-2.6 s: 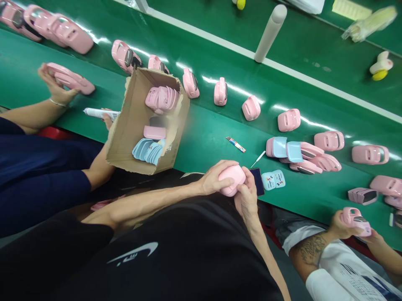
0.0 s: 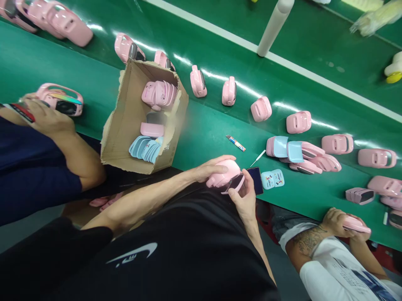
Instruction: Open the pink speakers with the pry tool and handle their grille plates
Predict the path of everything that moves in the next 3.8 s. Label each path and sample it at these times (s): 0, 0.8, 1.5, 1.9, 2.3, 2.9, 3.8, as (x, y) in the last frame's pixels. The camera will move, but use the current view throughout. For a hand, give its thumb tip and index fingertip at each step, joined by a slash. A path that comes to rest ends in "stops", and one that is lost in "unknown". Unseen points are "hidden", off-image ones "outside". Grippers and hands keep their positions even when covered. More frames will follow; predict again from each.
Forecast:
pink speaker with handle: (224, 174) (201, 149) (197, 150) stops
pink grille plate: (234, 184) (236, 179) (227, 172) (227, 170) (227, 169) (228, 168) (227, 171)
left hand: (228, 171)/(234, 159) (212, 158)/(208, 140) (226, 166)/(223, 171) (226, 165)/(222, 170) (227, 164)/(223, 169) (229, 164)/(224, 165) (229, 168)/(225, 172)
right hand: (229, 189)/(244, 171) (247, 177)/(240, 168) (232, 166)/(231, 171) (230, 163)/(233, 172) (227, 163)/(237, 167) (226, 162)/(233, 170) (224, 164)/(231, 167)

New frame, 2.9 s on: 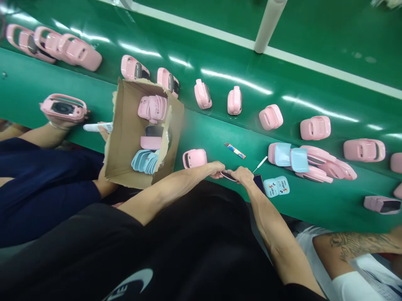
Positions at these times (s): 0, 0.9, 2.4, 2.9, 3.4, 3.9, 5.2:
pink grille plate: (229, 176) (227, 179) (221, 170) (210, 189) (207, 203) (208, 206) (207, 211)
white pry tool: (261, 164) (261, 164) (262, 161) (254, 168) (232, 208) hidden hidden
left hand: (229, 171)/(225, 172) (229, 175)/(225, 179) (224, 164)/(223, 168) (216, 179)/(222, 180) (219, 196)/(222, 197) (220, 200)/(222, 200) (220, 206)/(221, 204)
right hand: (226, 170)/(234, 177) (224, 171)/(231, 174) (249, 163)/(252, 166) (248, 167)/(248, 171) (227, 220)/(226, 203) (225, 204)/(223, 209) (220, 211)/(219, 217)

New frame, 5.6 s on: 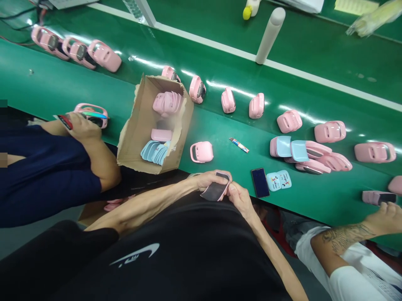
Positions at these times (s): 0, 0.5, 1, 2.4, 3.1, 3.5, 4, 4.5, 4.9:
pink grille plate: (215, 187) (216, 187) (216, 187) (212, 174) (225, 178) (225, 171) (226, 169) (230, 169) (242, 164)
left hand: (229, 182)/(229, 184) (230, 181)/(230, 184) (229, 181)/(229, 183) (223, 168)/(222, 171) (232, 168)/(232, 170) (229, 162)/(228, 163) (232, 160)/(229, 161) (232, 154)/(236, 162) (215, 164)/(214, 150)
right hand: (230, 185)/(229, 197) (231, 185)/(230, 196) (230, 184)/(229, 196) (253, 163)/(251, 161) (234, 173)/(234, 166) (239, 175)/(237, 176) (233, 183)/(236, 167) (233, 178)/(236, 155) (255, 170)/(244, 154)

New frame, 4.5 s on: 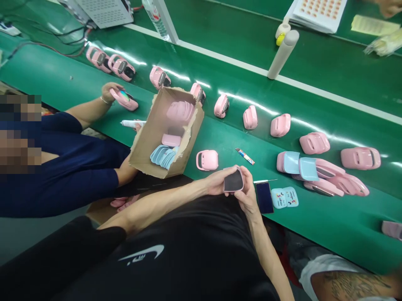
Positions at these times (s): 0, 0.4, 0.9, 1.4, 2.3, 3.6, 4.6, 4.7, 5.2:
pink speaker with handle: (207, 160) (210, 162) (221, 166) (229, 178) (232, 179) (222, 180) stops
pink grille plate: (234, 181) (246, 178) (249, 179) (242, 181) (243, 186) (232, 189) (231, 193) stops
left hand: (237, 166)/(241, 175) (220, 174)/(220, 160) (220, 155)/(227, 157) (224, 180)/(237, 164) (229, 187)/(240, 164) (238, 175)/(234, 170) (237, 193)/(234, 171) stops
right hand: (236, 193)/(241, 168) (259, 186)/(250, 168) (259, 179)/(251, 168) (235, 187)/(248, 169) (238, 193)/(245, 171) (225, 194)/(237, 168) (227, 201)/(238, 171) stops

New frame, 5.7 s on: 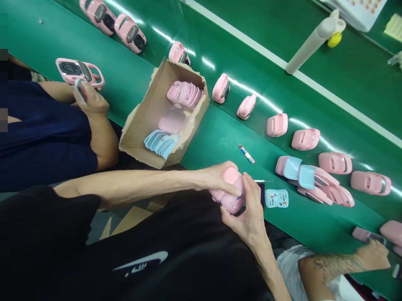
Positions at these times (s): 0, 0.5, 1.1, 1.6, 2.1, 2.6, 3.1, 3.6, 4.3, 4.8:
pink speaker with handle: (229, 186) (225, 185) (223, 186) (226, 185) (232, 186) (239, 176) (247, 190) stops
pink grille plate: (233, 197) (228, 194) (226, 191) (228, 182) (234, 181) (236, 175) (243, 202) (242, 203) (240, 202) (240, 200)
left hand: (243, 197)/(238, 174) (240, 189)/(235, 182) (237, 190)/(236, 184) (237, 176)/(238, 172) (243, 173)/(241, 176) (238, 173)/(240, 162) (243, 200)/(247, 171) (245, 204)/(248, 178) (248, 194)/(250, 178) (246, 191)/(245, 178)
right hand: (227, 203)/(243, 176) (222, 197)/(238, 171) (218, 196)/(238, 171) (240, 182)/(246, 167) (232, 196)/(246, 172) (246, 195)/(247, 176) (257, 206)/(251, 185) (255, 206)/(255, 185) (260, 200)/(256, 181) (261, 202)/(256, 182)

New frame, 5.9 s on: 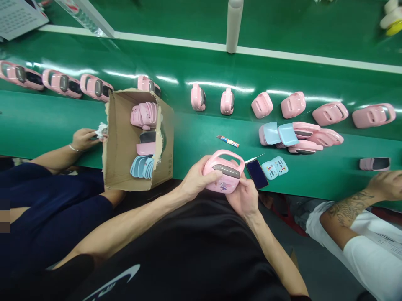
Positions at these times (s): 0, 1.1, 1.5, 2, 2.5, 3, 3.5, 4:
pink speaker with handle: (224, 171) (218, 174) (215, 177) (216, 180) stops
pink grille plate: (222, 182) (216, 184) (214, 189) (214, 191) stops
white pry tool: (254, 159) (254, 159) (249, 161) (251, 159) (249, 153) (263, 156) (269, 193) (268, 191)
left hand: (223, 173)/(221, 162) (219, 177)/(221, 162) (214, 181)/(221, 170) (212, 181)/(220, 175) (211, 185)/(221, 177) (213, 186)/(222, 174) (214, 189)/(221, 169) (215, 189)/(221, 169)
right hand: (240, 176)/(231, 158) (231, 180)/(226, 164) (251, 160)/(248, 157) (261, 156)/(259, 158) (258, 155)/(257, 155) (248, 160)/(250, 161) (250, 186)/(250, 192) (246, 186)/(246, 193)

